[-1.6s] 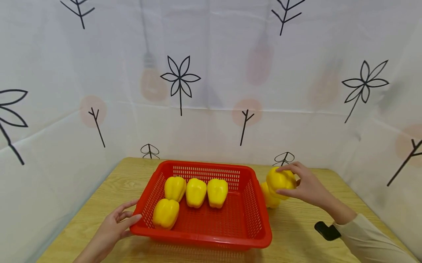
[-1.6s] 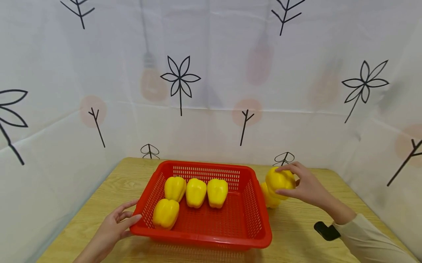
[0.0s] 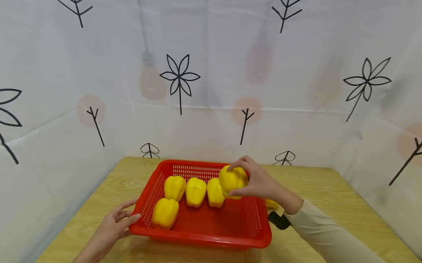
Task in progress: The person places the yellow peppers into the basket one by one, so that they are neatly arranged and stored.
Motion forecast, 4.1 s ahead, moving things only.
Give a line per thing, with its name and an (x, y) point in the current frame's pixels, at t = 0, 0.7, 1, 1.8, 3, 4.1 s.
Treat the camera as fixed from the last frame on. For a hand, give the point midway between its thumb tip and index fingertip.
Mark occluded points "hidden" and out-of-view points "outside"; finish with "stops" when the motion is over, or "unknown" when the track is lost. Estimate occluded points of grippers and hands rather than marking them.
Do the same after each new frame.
yellow bell pepper: (233, 181) (212, 190) (206, 198) (196, 217) (190, 216) (190, 216)
right hand: (234, 184) (213, 193) (206, 200) (196, 221) (203, 200) (240, 184)

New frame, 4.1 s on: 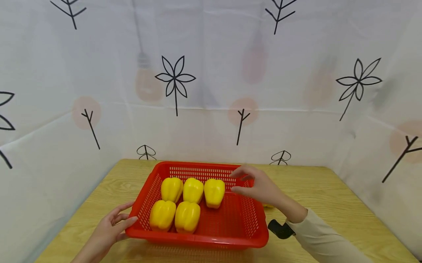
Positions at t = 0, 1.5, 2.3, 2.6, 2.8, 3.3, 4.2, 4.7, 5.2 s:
yellow bell pepper: (267, 193) (267, 193) (267, 193) (267, 193) (267, 194) (269, 191) (269, 178) (258, 178) (242, 184)
right hand: (237, 184) (271, 187) (268, 185) (268, 187) (268, 188) (272, 184) (272, 171) (260, 172) (243, 178)

